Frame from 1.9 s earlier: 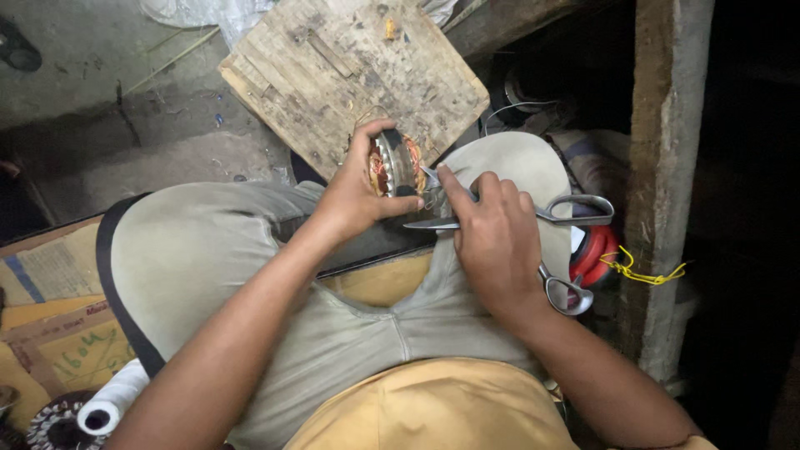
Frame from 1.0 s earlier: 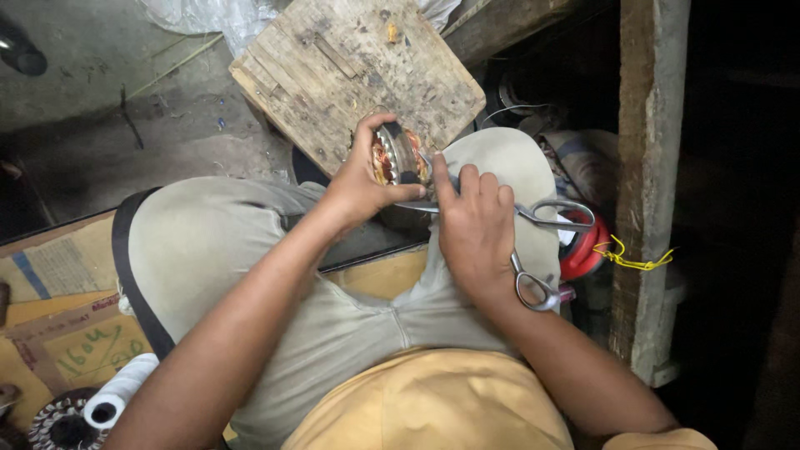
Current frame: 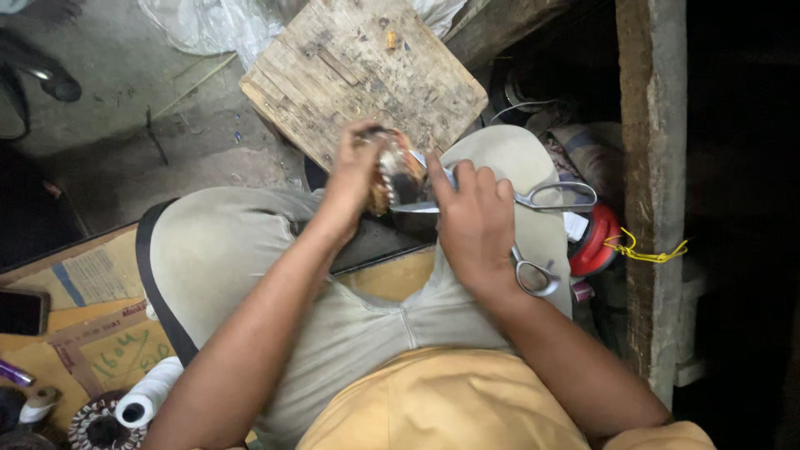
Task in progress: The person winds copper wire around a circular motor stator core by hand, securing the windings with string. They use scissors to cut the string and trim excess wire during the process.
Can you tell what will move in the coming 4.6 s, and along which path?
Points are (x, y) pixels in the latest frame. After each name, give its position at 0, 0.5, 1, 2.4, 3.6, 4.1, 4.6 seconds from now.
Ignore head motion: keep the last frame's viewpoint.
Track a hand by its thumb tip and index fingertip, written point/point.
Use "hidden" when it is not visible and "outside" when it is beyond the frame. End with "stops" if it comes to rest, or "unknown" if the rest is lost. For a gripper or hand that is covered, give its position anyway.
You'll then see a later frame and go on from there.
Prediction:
copper-wound motor stator: (395, 170) (387, 177) (385, 176) (371, 164) (373, 180) stops
large metal scissors: (478, 207) (479, 209) (480, 205) (383, 65) (399, 98) stops
left hand: (380, 138)/(379, 126) (374, 139)/(380, 126) (370, 135)/(376, 124) (371, 120)/(370, 117) (371, 123)/(378, 121) (371, 130)/(373, 121) (373, 130)/(376, 120)
right hand: (451, 195)/(431, 154) (450, 210)/(430, 156) (450, 205)/(427, 153) (366, 58)/(368, 25) (381, 139)/(375, 114) (377, 142)/(375, 107) (378, 140)/(375, 116)

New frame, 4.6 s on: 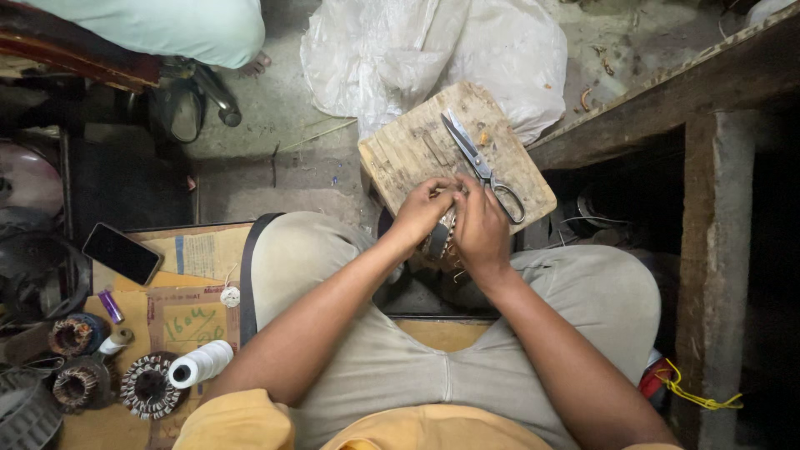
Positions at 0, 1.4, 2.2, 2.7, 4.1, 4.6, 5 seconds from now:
copper-wound motor stator: (440, 231) (443, 224) (439, 221) (420, 209) (432, 202) stops
large metal scissors: (481, 167) (488, 172) (495, 171) (502, 176) stops
left hand: (453, 192)/(455, 186) (450, 184)/(452, 186) (433, 175)/(427, 177) (400, 149)/(401, 173) (378, 163)/(372, 174) (421, 191)/(411, 190) (435, 215)/(441, 215)
right hand: (459, 193)/(462, 176) (480, 197)/(498, 169) (491, 177)/(484, 185) (499, 176)/(499, 189) (434, 225)/(429, 210) (444, 214)/(448, 208) (460, 241)/(456, 230)

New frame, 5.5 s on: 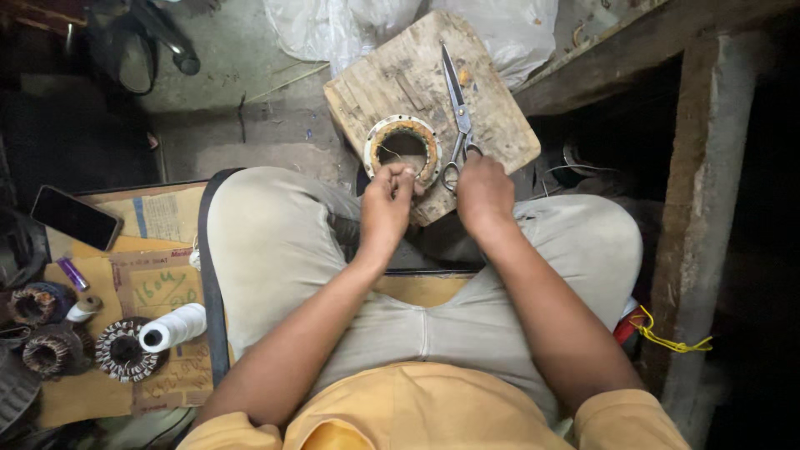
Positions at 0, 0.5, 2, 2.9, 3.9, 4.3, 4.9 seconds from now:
large metal scissors: (462, 121) (460, 113) (361, 210) (358, 203) (484, 145) (479, 127) (476, 113)
left hand: (410, 172)/(414, 172) (421, 182)/(430, 196) (432, 206)/(444, 196) (441, 208)/(451, 202) (487, 30)/(495, 10) (374, 129)/(374, 116) (379, 133)/(372, 122)
right hand: (466, 178)/(473, 167) (446, 166)/(471, 158) (383, 192)/(360, 236) (373, 175)/(371, 219) (472, 195)/(488, 181) (470, 177)/(486, 170) (386, 145)/(390, 131)

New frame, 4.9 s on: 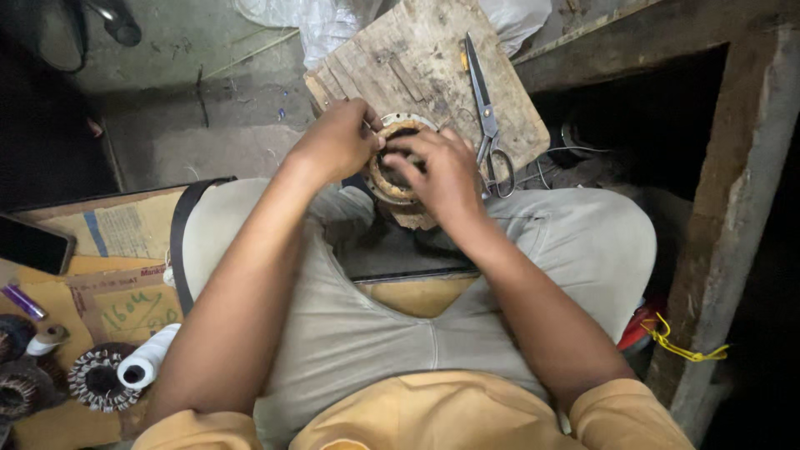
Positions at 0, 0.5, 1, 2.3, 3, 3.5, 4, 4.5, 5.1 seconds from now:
left hand: (379, 140)/(369, 126) (355, 139)/(362, 128) (353, 144)/(363, 128) (363, 143)/(359, 129) (349, 138)/(359, 135) (364, 143)/(358, 129) (394, 149)/(386, 129) (360, 135)/(376, 121) (364, 147)/(372, 131)

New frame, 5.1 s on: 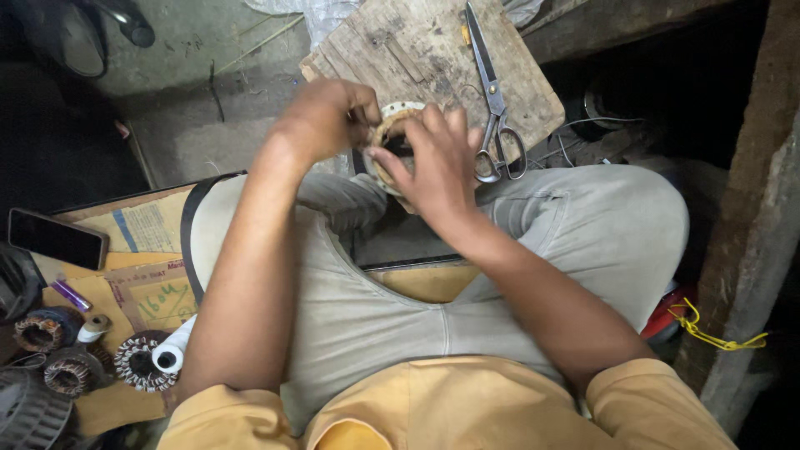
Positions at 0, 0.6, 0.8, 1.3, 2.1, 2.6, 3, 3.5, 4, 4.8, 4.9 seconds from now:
left hand: (365, 139)/(372, 121) (362, 137)/(375, 121) (361, 134)/(374, 122) (361, 130)/(374, 122) (362, 134)/(374, 124) (368, 146)/(367, 126) (375, 138)/(374, 109) (384, 141)/(384, 120) (388, 200)/(396, 199) (369, 140)/(376, 115) (371, 139)/(378, 114)
right hand: (377, 153)/(397, 136) (391, 144)/(398, 136) (390, 147)/(397, 140) (387, 142)/(395, 137) (391, 147)/(397, 142) (396, 150)/(400, 141) (390, 149)/(399, 142) (396, 155)/(400, 137) (398, 153)/(398, 142) (394, 138)/(405, 135) (395, 136)/(406, 133)

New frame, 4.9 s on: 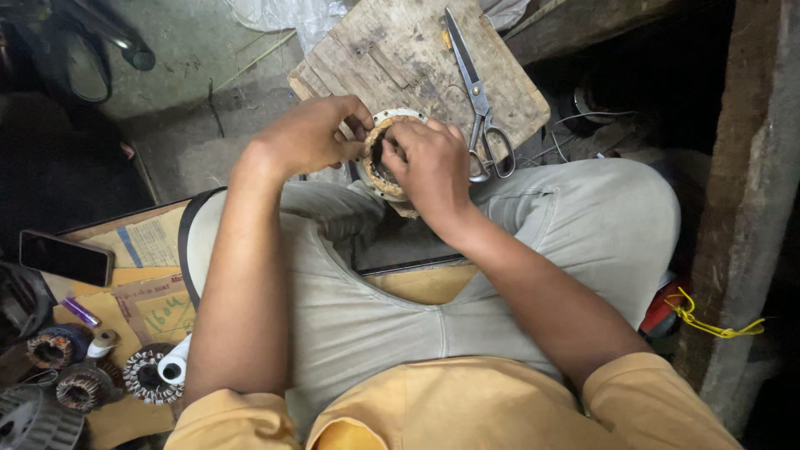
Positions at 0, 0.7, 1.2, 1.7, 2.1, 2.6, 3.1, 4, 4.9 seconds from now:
left hand: (362, 149)/(367, 125) (362, 150)/(369, 123) (362, 152)/(369, 123) (364, 146)/(370, 124) (358, 136)/(365, 124) (363, 132)/(359, 112) (371, 136)/(364, 108) (374, 123)/(364, 104) (395, 224)/(411, 199)
right hand: (384, 146)/(394, 143) (381, 145)/(389, 143) (385, 144)/(396, 145) (381, 147)/(387, 140) (377, 153)/(389, 143) (388, 157)/(393, 142) (386, 168)/(386, 143) (409, 145)/(392, 137) (382, 148)/(385, 141)

